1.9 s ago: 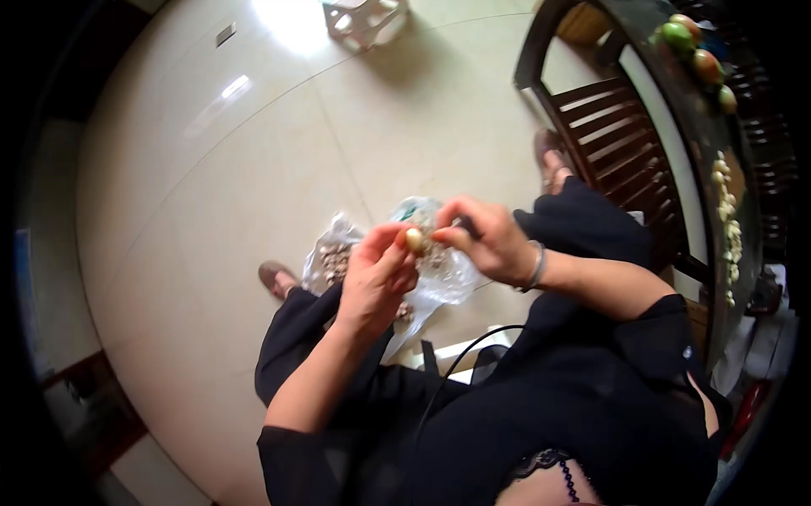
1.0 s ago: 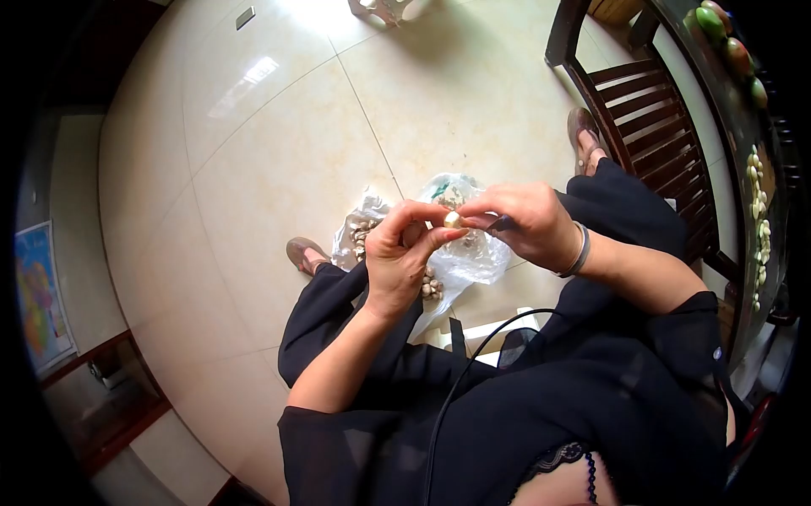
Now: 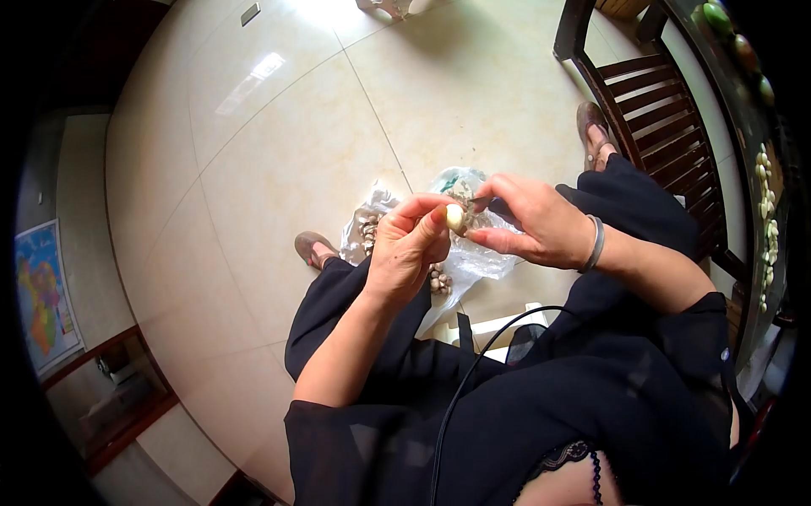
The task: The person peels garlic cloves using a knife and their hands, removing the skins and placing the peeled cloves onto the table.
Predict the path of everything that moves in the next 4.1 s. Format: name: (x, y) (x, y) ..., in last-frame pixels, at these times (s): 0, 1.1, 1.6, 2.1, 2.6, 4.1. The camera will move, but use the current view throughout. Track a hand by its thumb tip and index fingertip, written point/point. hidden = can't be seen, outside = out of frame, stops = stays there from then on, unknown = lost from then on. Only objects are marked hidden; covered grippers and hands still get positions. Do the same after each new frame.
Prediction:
small black-handled knife: (492, 205) (487, 224) (489, 219) (492, 219) (488, 221) (485, 220)
right hand: (480, 234)/(484, 201) (474, 243)/(502, 224) (475, 244)/(499, 216) (475, 243)/(499, 217) (475, 241)/(498, 227) (474, 238)/(493, 220)

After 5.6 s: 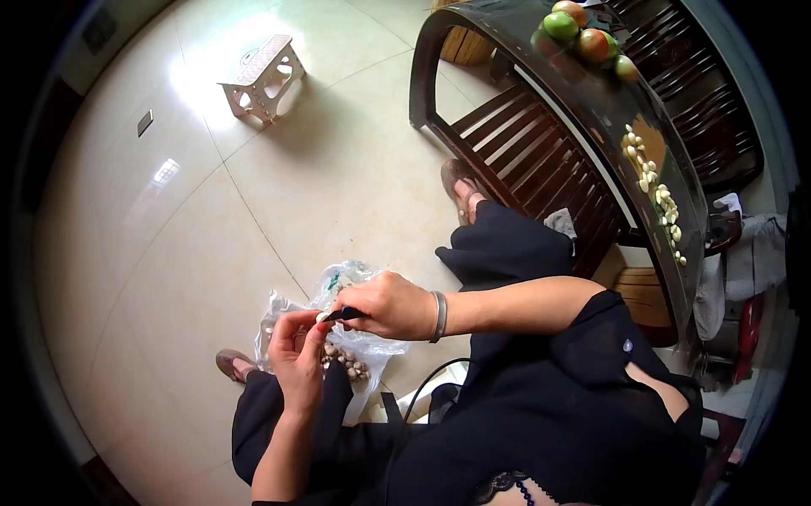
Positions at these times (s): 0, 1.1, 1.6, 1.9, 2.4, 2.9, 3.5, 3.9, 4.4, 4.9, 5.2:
small black-handled knife: (345, 314) (357, 290) (358, 296) (359, 293) (358, 306) (353, 296) (349, 302) (355, 284) (352, 309) (357, 304) (361, 304)
plump garlic clove: (323, 318) (327, 317) (330, 323) (333, 321) (335, 323) (333, 324) (335, 323) (336, 322) (337, 324) (331, 332) (332, 334)
left hand: (321, 323)/(317, 316) (321, 334)/(311, 310) (327, 337)/(317, 317) (329, 341)/(320, 320) (337, 338)/(325, 322) (332, 336)/(320, 320) (346, 333)/(337, 322) (333, 336)/(326, 324) (335, 340)/(324, 327) stops
right hand: (349, 325)/(343, 310) (345, 314)/(338, 306) (340, 322)/(337, 316) (344, 325)/(337, 311) (337, 329)/(335, 311) (335, 314)/(339, 299) (340, 323)/(347, 306) (340, 303)/(344, 303) (331, 327)/(347, 322) (332, 327)/(333, 313) (341, 335)/(332, 321)

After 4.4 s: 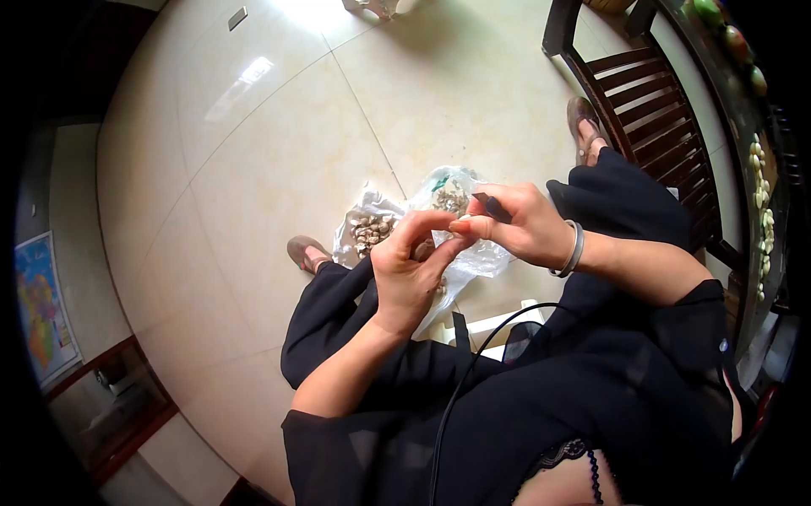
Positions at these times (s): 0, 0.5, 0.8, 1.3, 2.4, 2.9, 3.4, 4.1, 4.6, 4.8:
small black-handled knife: (492, 207) (504, 203) (506, 204) (509, 199) (476, 200) (502, 197) (531, 194) (461, 199) (468, 195) (481, 204)
plump garlic clove: (464, 221) (457, 229) (457, 232) (457, 229) (444, 119) (749, 160) (752, 133) stops
left hand: (458, 240)/(452, 221) (459, 244)/(453, 219) (459, 244)/(453, 219) (456, 241)/(454, 215) (459, 126)/(463, 101) (765, 181)/(760, 172) (741, 98)/(733, 92) (438, 219)/(444, 205) (422, 195)/(449, 196) (430, 211)/(443, 202)
right hand: (465, 222)/(479, 221) (470, 221)/(471, 207) (473, 234)/(466, 216) (481, 222)/(469, 212) (482, 217)/(479, 214) (540, 193)/(528, 182) (551, 206)/(536, 199) (456, 219)/(462, 204) (459, 213)/(463, 199) (461, 219)/(461, 204)

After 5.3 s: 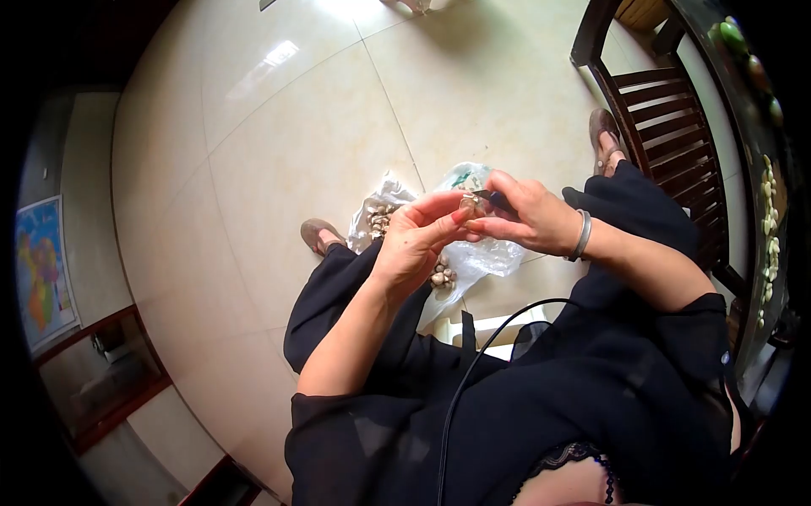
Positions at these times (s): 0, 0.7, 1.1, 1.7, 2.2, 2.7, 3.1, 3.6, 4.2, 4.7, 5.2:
small black-handled knife: (495, 200) (501, 207) (502, 208) (501, 215) (501, 214) (497, 216) (498, 217) (500, 219) (505, 200) (520, 191) (518, 191)
left hand: (458, 213)/(468, 194) (464, 220)/(475, 197) (471, 224)/(473, 204) (468, 224)/(477, 207) (471, 222)/(480, 209) (466, 224)/(476, 204) (472, 224)/(472, 203) (457, 212)/(463, 194) (453, 211)/(476, 192) (463, 215)/(469, 195) (464, 212)/(475, 194)
right hand: (480, 224)/(488, 195) (482, 224)/(493, 206) (481, 223)/(491, 209) (479, 233)/(494, 214) (478, 234)/(504, 213) (478, 230)/(504, 208) (481, 236)/(505, 211) (482, 241)/(503, 216) (485, 225)/(504, 197) (493, 210)/(490, 205) (494, 212)/(495, 207)

